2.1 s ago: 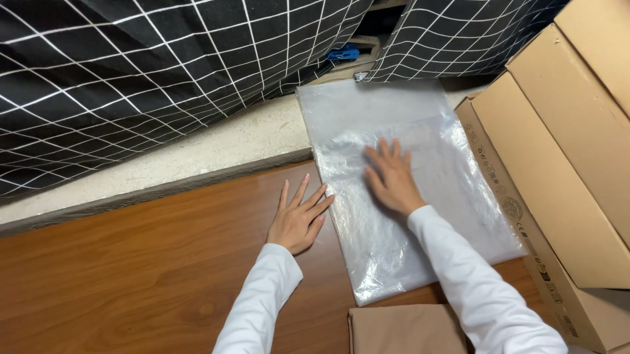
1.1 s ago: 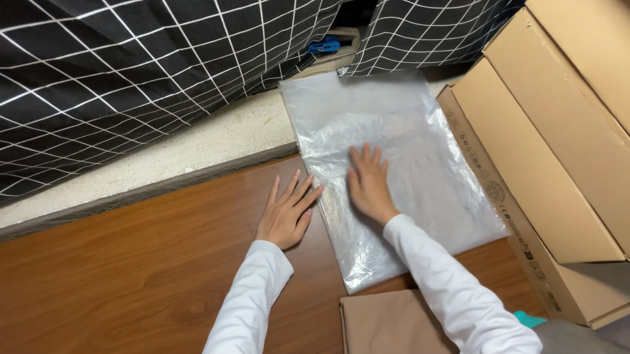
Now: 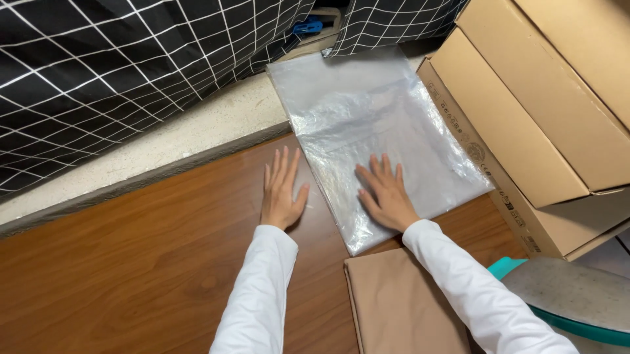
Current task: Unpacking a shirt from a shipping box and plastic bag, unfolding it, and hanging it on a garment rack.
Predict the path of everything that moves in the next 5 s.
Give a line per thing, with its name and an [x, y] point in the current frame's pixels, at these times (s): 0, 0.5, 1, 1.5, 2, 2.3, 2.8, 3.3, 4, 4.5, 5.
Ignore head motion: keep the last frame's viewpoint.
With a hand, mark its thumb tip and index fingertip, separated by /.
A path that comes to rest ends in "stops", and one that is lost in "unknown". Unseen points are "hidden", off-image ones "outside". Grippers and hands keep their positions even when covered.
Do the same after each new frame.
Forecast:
tan patterned T-shirt: [402, 307] [402, 307] [402, 307] [402, 307] [413, 285] [377, 289] [284, 300] [277, 298] [212, 287] [202, 296] [208, 278]
left hand: [307, 185]/[299, 151] [359, 237]/[347, 203] [360, 238]/[348, 205] [334, 249]/[321, 221] [267, 316]/[253, 283] outside/[176, 336] outside outside outside outside outside
right hand: [360, 191]/[357, 167] [389, 185]/[391, 163] [429, 173]/[434, 155] [415, 231]/[418, 208] outside/[392, 328] outside outside outside outside outside outside

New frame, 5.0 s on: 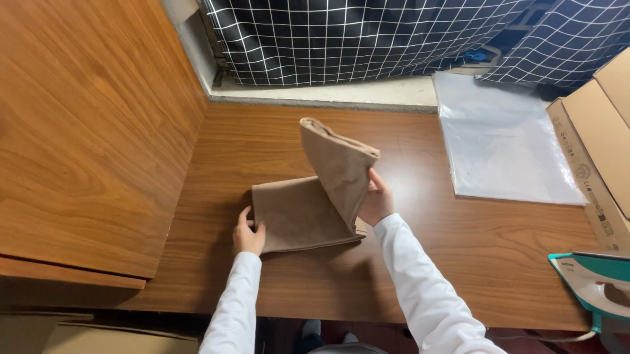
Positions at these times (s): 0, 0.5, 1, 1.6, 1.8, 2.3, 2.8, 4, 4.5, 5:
tan patterned T-shirt: [325, 197] [337, 217] [341, 222] [340, 222] [340, 221] [337, 216] [337, 213] [344, 236] [342, 208] [341, 209]
left hand: [261, 222]/[250, 208] [237, 227]/[226, 214] [334, 204]/[336, 187] [333, 202]/[328, 184] [319, 205]/[312, 187] [238, 228]/[233, 212] [246, 239]/[229, 241] [237, 176]/[249, 176] [288, 202]/[285, 182] [319, 196]/[319, 180]
right hand: [367, 169]/[347, 168] [448, 218]/[443, 214] [376, 195]/[374, 179] [365, 198]/[368, 180] [394, 199]/[396, 181] [443, 213]/[447, 198] [434, 221]/[448, 214] [453, 177]/[444, 170] [391, 199]/[389, 183] [357, 198]/[352, 183]

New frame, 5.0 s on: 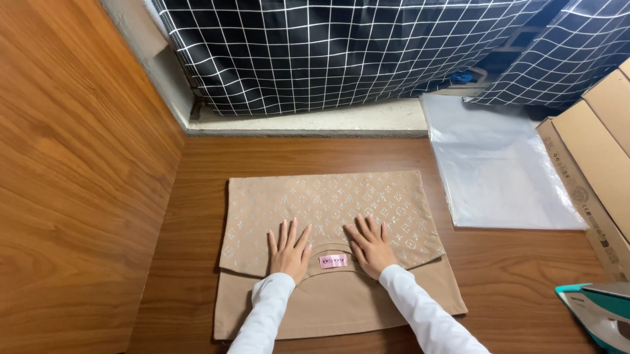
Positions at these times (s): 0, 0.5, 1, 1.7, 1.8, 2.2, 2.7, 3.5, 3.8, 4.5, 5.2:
tan patterned T-shirt: [335, 246] [332, 249] [344, 290] [344, 295] [344, 296] [348, 309] [345, 260] [337, 247] [343, 253] stops
left hand: [310, 246]/[310, 226] [262, 274]/[257, 252] [242, 310]/[246, 301] [234, 294]/[223, 265] [234, 295]/[227, 267] [232, 314]/[245, 305] [252, 192]/[242, 180] [273, 220]/[266, 198] [324, 305]/[314, 274] [277, 349]/[267, 319] [343, 300]/[344, 276]
right hand: [351, 244]/[345, 226] [418, 257]/[414, 238] [446, 301]/[443, 291] [447, 289]/[459, 260] [450, 292]/[452, 260] [452, 288]/[447, 298] [458, 175]/[453, 170] [393, 217]/[396, 200] [367, 289]/[367, 266] [429, 325]/[429, 300] [353, 291]/[349, 268]

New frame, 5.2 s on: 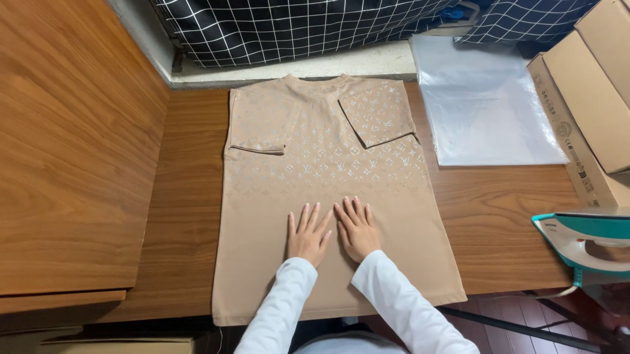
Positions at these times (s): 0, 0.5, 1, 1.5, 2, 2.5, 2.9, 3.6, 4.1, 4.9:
tan patterned T-shirt: [332, 195] [330, 193] [323, 187] [325, 194] [333, 211] [340, 228] [341, 226] [344, 225] [328, 222] [323, 218]
left hand: [330, 232]/[331, 212] [258, 223]/[247, 206] [306, 181]/[303, 163] [257, 186]/[244, 171] [262, 239]/[248, 218] [284, 233]/[281, 216] [318, 205]/[300, 189] [323, 200]/[302, 186] [181, 188]/[157, 178] [197, 184]/[184, 173]
right hand: [339, 225]/[336, 205] [407, 209]/[411, 194] [333, 181]/[327, 164] [392, 175]/[395, 157] [409, 227]/[414, 205] [422, 223]/[419, 208] [373, 215]/[370, 202] [375, 216]/[372, 202] [373, 215]/[370, 201] [358, 210]/[371, 198]

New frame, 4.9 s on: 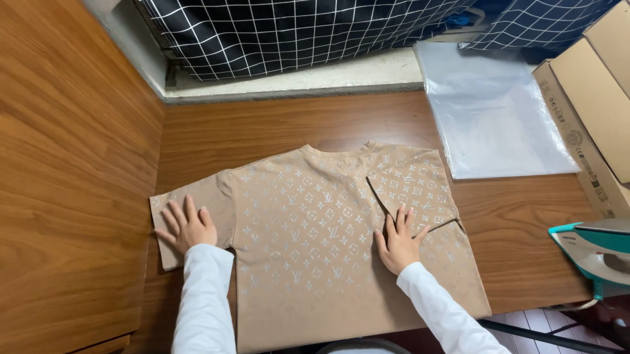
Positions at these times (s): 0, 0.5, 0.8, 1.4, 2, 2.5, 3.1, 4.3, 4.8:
tan patterned T-shirt: [340, 241] [351, 239] [352, 239] [353, 240] [358, 244] [352, 243] [355, 242] [346, 216] [349, 220]
left hand: [203, 209]/[187, 197] [278, 215]/[264, 197] [279, 217]/[264, 200] [277, 218]/[262, 202] [396, 319]/[384, 272] [280, 270]/[266, 248] [337, 245]/[335, 225] [311, 169]/[306, 150] [310, 153]/[296, 151]
right hand: [376, 231]/[387, 216] [509, 204]/[526, 202] [482, 197]/[486, 181] [480, 184]/[490, 173] [370, 284]/[367, 256] [446, 254]/[453, 234] [384, 240]/[378, 220] [380, 163]/[382, 143] [383, 155]/[394, 154]

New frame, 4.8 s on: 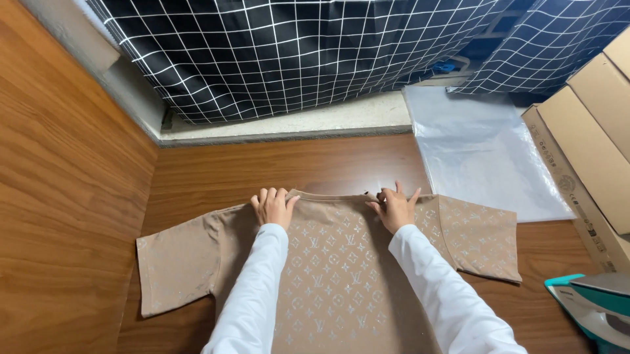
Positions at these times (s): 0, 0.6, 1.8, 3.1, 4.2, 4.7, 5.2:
tan patterned T-shirt: [337, 270] [362, 330] outside hidden hidden hidden hidden
left hand: [298, 200]/[284, 198] [290, 232]/[282, 231] outside unknown
right hand: [371, 203]/[382, 202] [439, 234]/[438, 231] outside unknown

